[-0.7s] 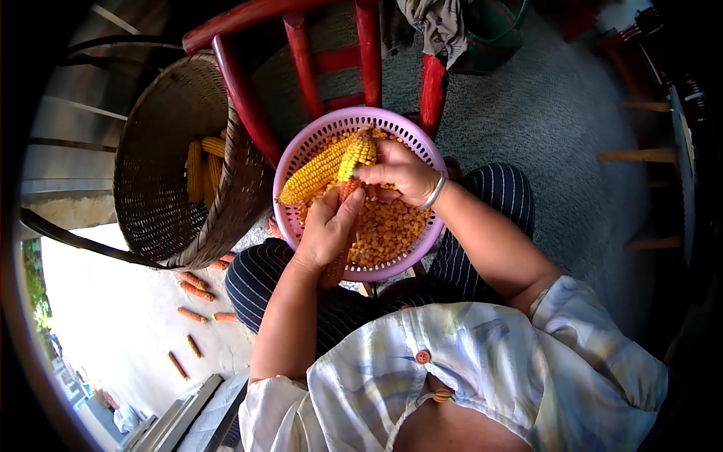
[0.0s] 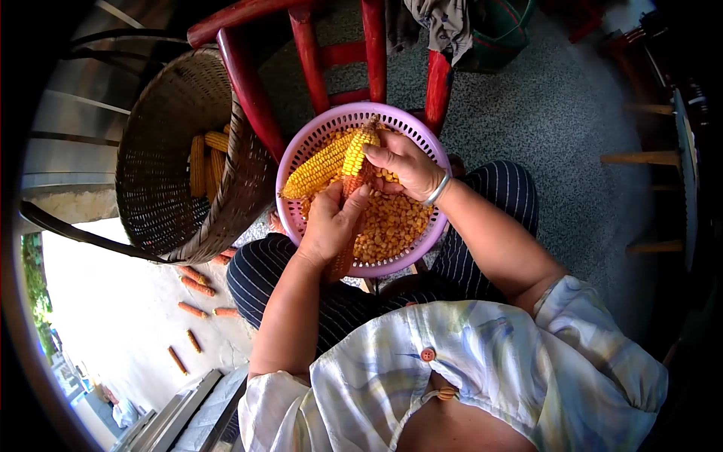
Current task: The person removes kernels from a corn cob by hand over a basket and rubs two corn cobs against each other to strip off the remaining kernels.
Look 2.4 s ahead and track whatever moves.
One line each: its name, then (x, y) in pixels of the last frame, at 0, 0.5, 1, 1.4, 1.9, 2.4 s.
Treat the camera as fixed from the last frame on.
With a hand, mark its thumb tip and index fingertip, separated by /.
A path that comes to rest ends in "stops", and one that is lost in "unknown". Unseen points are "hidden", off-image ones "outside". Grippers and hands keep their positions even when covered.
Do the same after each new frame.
left hand: (366, 187)/(366, 197) (362, 188)/(355, 191) (365, 190)/(348, 190) (363, 191)/(343, 190) (364, 192)/(341, 177) (364, 193)/(347, 186)
right hand: (364, 147)/(356, 150) (364, 155)/(353, 158) (358, 153)/(354, 158) (356, 160)/(356, 163) (352, 159)/(355, 156) (361, 142)/(360, 158)

